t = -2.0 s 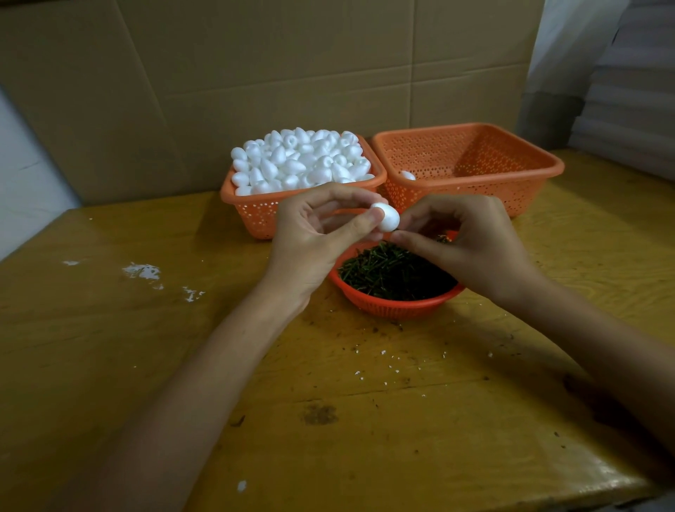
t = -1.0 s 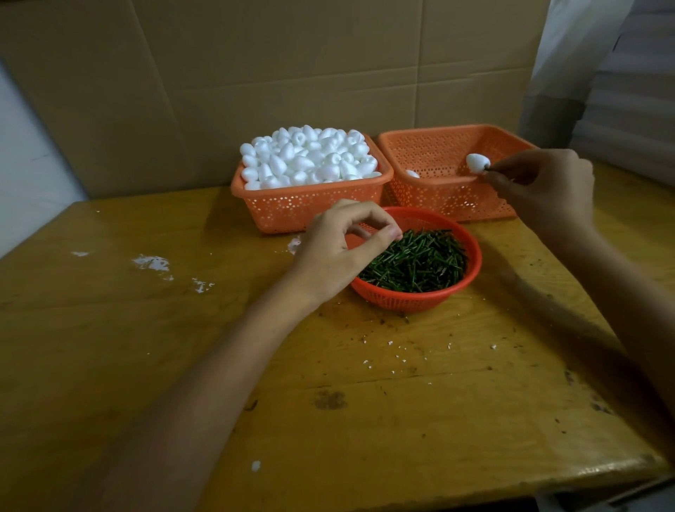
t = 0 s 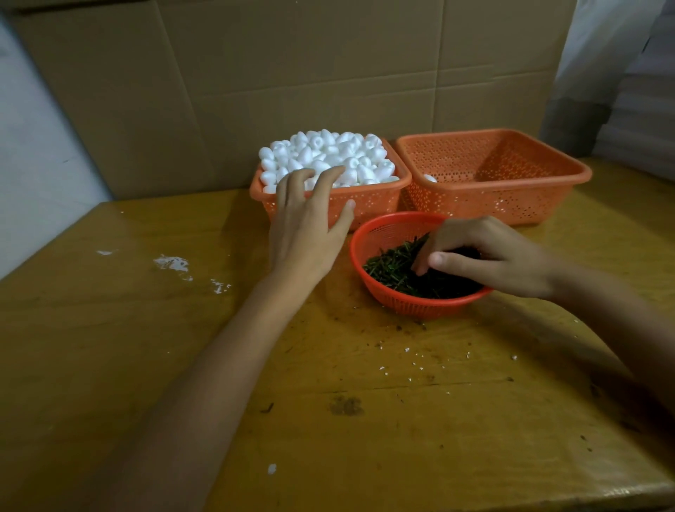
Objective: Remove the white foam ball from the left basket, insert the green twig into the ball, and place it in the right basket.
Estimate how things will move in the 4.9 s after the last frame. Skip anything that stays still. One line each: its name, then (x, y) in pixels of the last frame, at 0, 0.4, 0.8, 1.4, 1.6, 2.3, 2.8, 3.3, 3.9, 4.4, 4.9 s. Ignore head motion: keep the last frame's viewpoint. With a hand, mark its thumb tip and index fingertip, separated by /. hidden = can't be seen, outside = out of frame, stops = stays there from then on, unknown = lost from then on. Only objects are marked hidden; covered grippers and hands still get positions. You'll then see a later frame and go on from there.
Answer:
white egg-shaped foam ball: hidden hidden hidden hidden (325, 159) (408, 227) (404, 226) (407, 224) (392, 208) (395, 212) (399, 213)
left hand: (348, 201)/(339, 170) (343, 175)/(329, 193) (346, 175)/(335, 199) (334, 178)/(332, 175) (323, 169)/(327, 147) (412, 240)/(414, 218) (414, 239)/(402, 220) (418, 240)/(405, 206) (398, 221)/(393, 199) (398, 227)/(391, 200) (402, 231)/(383, 182)
right hand: (426, 255)/(418, 271) (419, 265)/(420, 280) stops

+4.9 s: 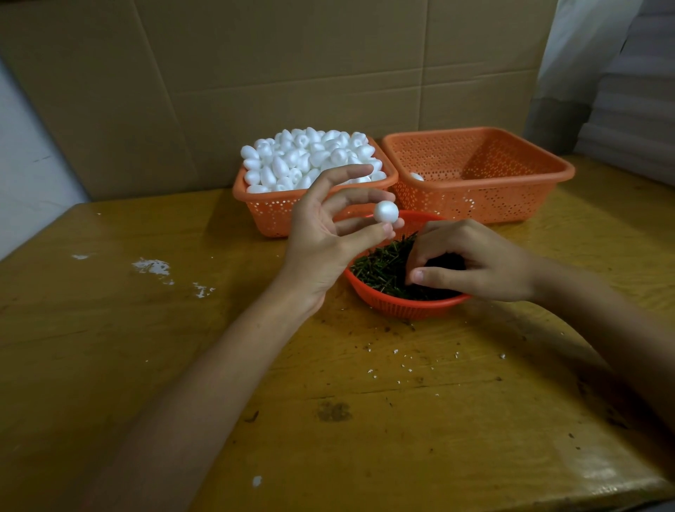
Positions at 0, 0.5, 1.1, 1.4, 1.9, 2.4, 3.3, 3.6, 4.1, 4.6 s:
white egg-shaped foam ball: (386, 212) (384, 213) (384, 213) (389, 216) (396, 226) (400, 226) (394, 221) (382, 215) (381, 222) (383, 224)
left hand: (389, 230)/(369, 180) (392, 229)/(372, 193) (392, 230)/(377, 206) (393, 238)/(380, 213) (400, 247)/(387, 226) (403, 243)/(390, 222) (397, 233)/(389, 190) (381, 218)/(389, 194) (383, 232)/(386, 220) (380, 242)/(394, 223)

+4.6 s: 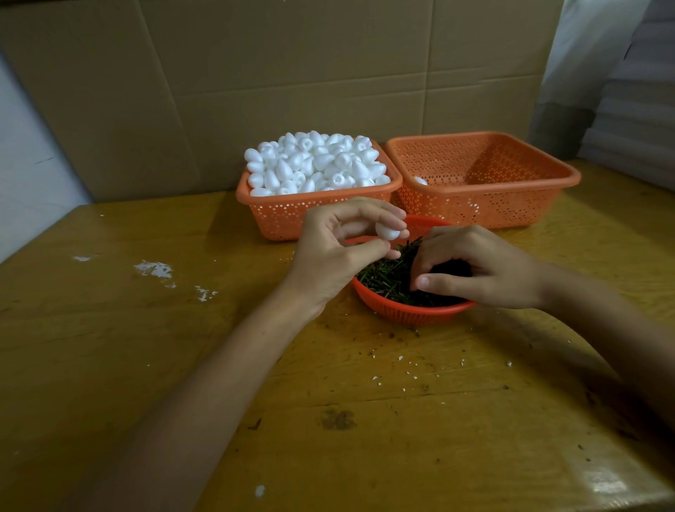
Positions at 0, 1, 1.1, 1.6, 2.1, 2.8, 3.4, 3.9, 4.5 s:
left hand: (385, 247)/(399, 228) (387, 238)/(398, 222) (388, 238)/(399, 222) (389, 234)/(398, 220) (386, 221)/(394, 210) (379, 226)/(388, 219) (392, 229)/(393, 206) (395, 245)/(390, 208) (400, 250)/(391, 211)

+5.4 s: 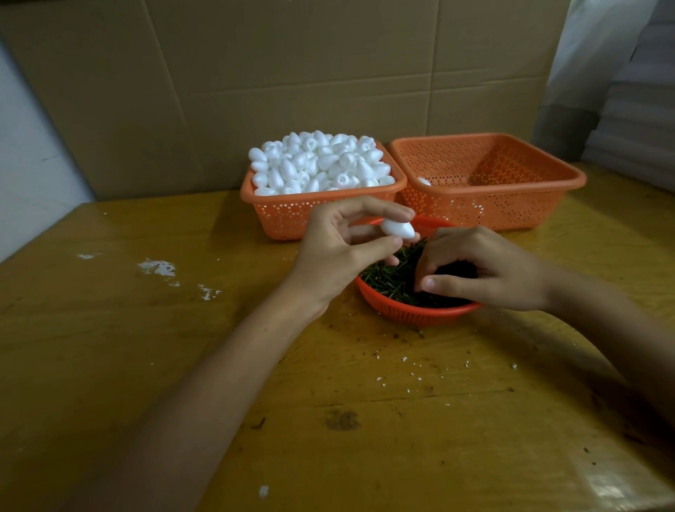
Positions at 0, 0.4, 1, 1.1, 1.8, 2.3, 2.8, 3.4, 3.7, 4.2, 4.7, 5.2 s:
left hand: (399, 243)/(404, 222) (404, 250)/(403, 217) (398, 239)/(398, 214) (398, 241)/(398, 214) (392, 231)/(394, 207) (393, 242)/(390, 216) (405, 251)/(393, 207) (398, 243)/(393, 208) (402, 238)/(386, 210) (402, 225)/(389, 208) (403, 234)/(384, 228) (408, 241)/(395, 218)
right hand: (416, 278)/(421, 289) (414, 288)/(417, 294) (420, 290)/(418, 296) (420, 286)/(414, 292) (437, 294)/(424, 286) (435, 296)/(422, 288) (431, 287)/(419, 280) (432, 273)/(423, 254) (434, 267)/(421, 242) (438, 239)/(434, 220) (448, 222)/(450, 208) (438, 231)/(442, 218)

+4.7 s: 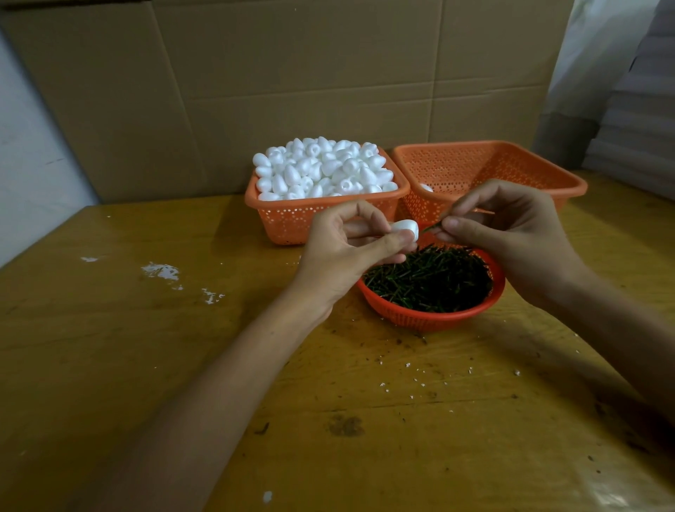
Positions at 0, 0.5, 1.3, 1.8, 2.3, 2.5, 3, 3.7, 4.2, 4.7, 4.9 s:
white egg-shaped foam ball: (406, 230) (403, 234) (407, 242) (416, 238) (415, 232) (409, 233) (415, 229) (495, 182) (498, 183) hidden hidden
short green twig: (430, 227) (427, 234) (428, 243) (428, 241) (428, 239) (428, 238) (466, 213) (508, 185) (510, 180) hidden hidden
left hand: (407, 240)/(388, 234) (412, 247)/(399, 225) (417, 257)/(403, 232) (422, 256)/(404, 224) (418, 246)/(411, 214) (415, 246)/(401, 226) (418, 240)/(403, 194) (396, 224)/(393, 208) stops
right hand: (452, 229)/(454, 215) (442, 238)/(446, 225) (436, 248)/(447, 238) (422, 261)/(444, 235) (424, 255)/(452, 224) (434, 243)/(458, 213) (432, 252)/(451, 221) (505, 184)/(513, 178) (517, 180)/(518, 170) (517, 179)/(518, 160) (505, 181)/(509, 161)

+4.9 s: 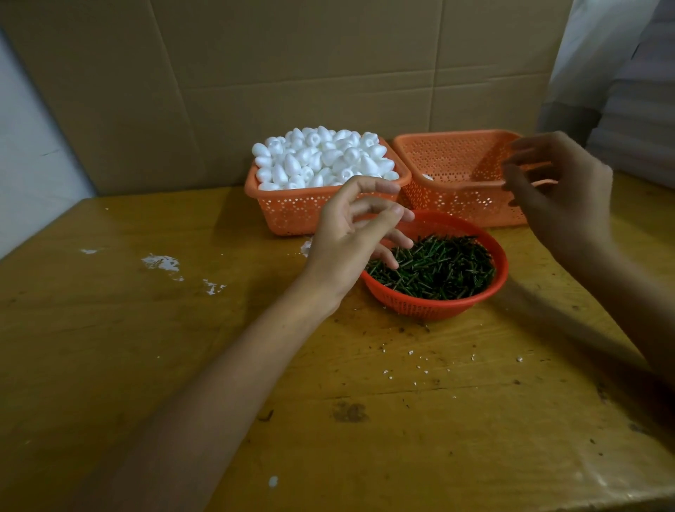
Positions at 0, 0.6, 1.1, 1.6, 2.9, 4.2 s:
white egg-shaped foam ball: hidden hidden hidden (308, 179) (411, 231) (389, 215)
left hand: (394, 212)/(393, 198) (356, 212)/(353, 190) (345, 179)/(320, 185) (317, 175)/(319, 168) (413, 235)/(413, 215) (397, 229)/(389, 204)
right hand: (508, 168)/(512, 148) (436, 253)/(428, 267) (436, 259)/(429, 268) (434, 262)/(428, 268) (434, 265)/(435, 283) (428, 271)/(442, 284)

